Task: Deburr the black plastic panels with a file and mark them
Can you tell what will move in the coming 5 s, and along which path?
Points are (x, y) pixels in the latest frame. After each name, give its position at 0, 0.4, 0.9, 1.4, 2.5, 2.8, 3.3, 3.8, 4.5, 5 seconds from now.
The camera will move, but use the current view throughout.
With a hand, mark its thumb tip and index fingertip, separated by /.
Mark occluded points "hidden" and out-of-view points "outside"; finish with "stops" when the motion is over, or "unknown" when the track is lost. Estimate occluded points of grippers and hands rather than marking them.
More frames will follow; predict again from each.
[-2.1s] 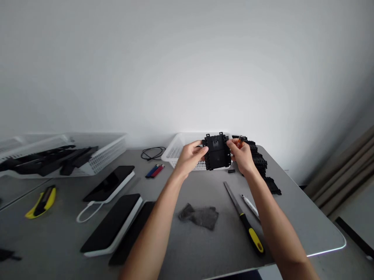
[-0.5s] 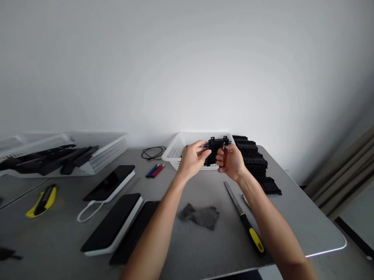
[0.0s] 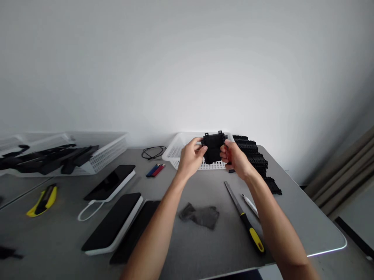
black plastic panel: (214, 147) (205, 144) (217, 140) (214, 135) (225, 140) (220, 138) (218, 138) (212, 136) (212, 135) (217, 137)
orange lighter: (229, 156) (232, 158) (245, 143) (242, 145) (219, 159) (227, 158) (231, 158) (236, 153) (214, 200) (216, 203)
left hand: (208, 147)/(206, 141) (201, 141)/(193, 137) (199, 136)/(203, 136) (205, 142)/(200, 136) (211, 149)/(210, 141) (207, 146)/(205, 139) (206, 146)/(204, 138) (204, 143)/(198, 137) (205, 142)/(199, 137) (209, 145)/(202, 140)
right hand: (224, 141)/(225, 152) (226, 140)/(226, 150) (229, 144)/(238, 144) (242, 134)/(239, 146) (217, 152)/(217, 158) (225, 147)/(225, 155) (229, 149)/(229, 154) (234, 141)/(231, 150) (213, 199)/(215, 198) (220, 205)/(217, 202)

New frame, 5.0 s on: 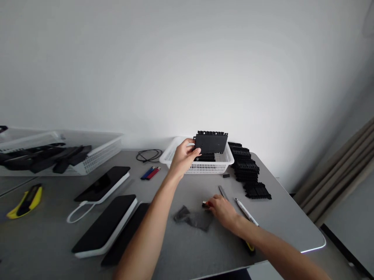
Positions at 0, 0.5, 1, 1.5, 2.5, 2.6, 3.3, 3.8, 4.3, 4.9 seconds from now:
black plastic panel: (210, 142) (211, 151) (212, 153) (214, 157) (209, 152) stops
flat file with black and yellow handle: (237, 219) (234, 219) (243, 190) (230, 150) (224, 152) (222, 153) (227, 150) stops
left hand: (203, 150)/(197, 145) (205, 154)/(199, 151) (197, 155)/(199, 159) (198, 156)/(201, 159) (205, 151)/(200, 146) stops
right hand: (212, 208)/(208, 206) (237, 230)/(236, 214) (249, 203)/(243, 197) (226, 157)/(232, 157) (220, 153)/(228, 159) (218, 154)/(226, 159) (223, 150)/(232, 157) stops

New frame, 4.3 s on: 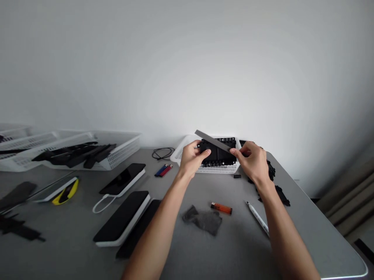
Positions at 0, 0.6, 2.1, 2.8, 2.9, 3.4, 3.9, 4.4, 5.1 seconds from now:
flat file with black and yellow handle: (231, 150) (233, 149) (243, 146) (241, 147) (245, 146) (237, 149) (237, 148) (241, 145) (231, 152)
right hand: (233, 149)/(242, 157) (234, 148)/(244, 157) (243, 145)/(251, 154) (242, 146)/(250, 155) (244, 145)/(251, 154) (237, 147)/(246, 157) (238, 146)/(248, 156) (235, 150)/(238, 149) (233, 149)/(233, 162)

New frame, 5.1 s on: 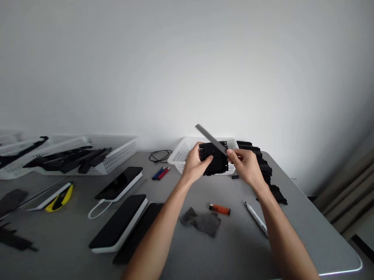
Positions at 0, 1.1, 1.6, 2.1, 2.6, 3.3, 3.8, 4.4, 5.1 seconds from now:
black plastic panel: (213, 158) (213, 158) (213, 158) (213, 157) (214, 158) (211, 157) (205, 149) (214, 153) (211, 152)
flat file with black and yellow handle: (227, 153) (225, 154) (224, 156) (227, 154) (228, 153) (231, 152) (230, 151) (240, 146) (233, 149)
left hand: (212, 156)/(208, 147) (212, 157)/(208, 148) (212, 156)/(206, 149) (212, 156)/(206, 150) (212, 156)/(205, 150) (208, 156)/(202, 149) (204, 149)/(196, 145) (212, 153)/(209, 148) (209, 151)/(206, 145)
right hand: (229, 150)/(230, 163) (226, 152)/(229, 165) (225, 152)/(228, 166) (227, 152)/(230, 165) (230, 150)/(233, 164) (233, 149)/(238, 163) (225, 154)/(229, 160) (235, 147)/(235, 150) (232, 148)/(243, 159)

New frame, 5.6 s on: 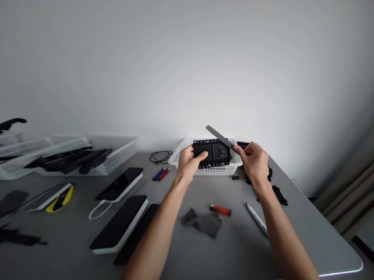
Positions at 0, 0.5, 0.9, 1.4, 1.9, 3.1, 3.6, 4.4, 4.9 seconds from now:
black plastic panel: (212, 153) (211, 153) (212, 153) (211, 154) (212, 155) (210, 151) (215, 160) (210, 158) (210, 158)
flat file with black and yellow handle: (235, 148) (238, 147) (234, 148) (240, 147) (241, 146) (238, 149) (240, 152) (225, 154) (222, 157)
left hand: (210, 153)/(206, 146) (209, 153)/(205, 147) (209, 153)/(206, 147) (209, 153)/(206, 148) (210, 154)/(207, 148) (209, 152)/(202, 146) (216, 158)/(214, 153) (210, 155)/(205, 147) (209, 154)/(204, 147)
right hand: (235, 147)/(245, 157) (238, 146)/(247, 157) (235, 147)/(246, 157) (240, 145)/(250, 157) (241, 145)/(251, 156) (232, 148)/(234, 152) (228, 153)/(229, 150) (225, 155)/(225, 163) (223, 156)/(224, 168)

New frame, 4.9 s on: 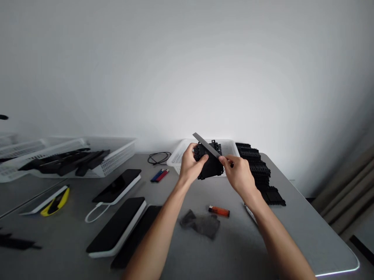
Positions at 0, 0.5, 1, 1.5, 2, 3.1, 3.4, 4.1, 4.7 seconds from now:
black plastic panel: (209, 159) (208, 160) (208, 160) (206, 158) (211, 165) (215, 153) (210, 146) stops
flat file with black and yellow handle: (221, 158) (225, 156) (220, 159) (229, 154) (228, 162) (245, 143) (239, 148) (225, 160) (226, 159)
left hand: (208, 155)/(203, 148) (207, 155)/(201, 148) (206, 155)/(201, 147) (205, 154)/(199, 147) (209, 162)/(199, 155) (208, 152)/(205, 147) (204, 152)/(201, 142) (204, 152)/(202, 138) (204, 153)/(202, 139)
right hand: (222, 157)/(223, 169) (224, 156)/(224, 164) (222, 158)/(223, 168) (228, 153)/(228, 162) (221, 156)/(216, 162) (243, 145)/(240, 145) (238, 148)/(238, 156) (223, 157)/(234, 168) (224, 157)/(236, 168)

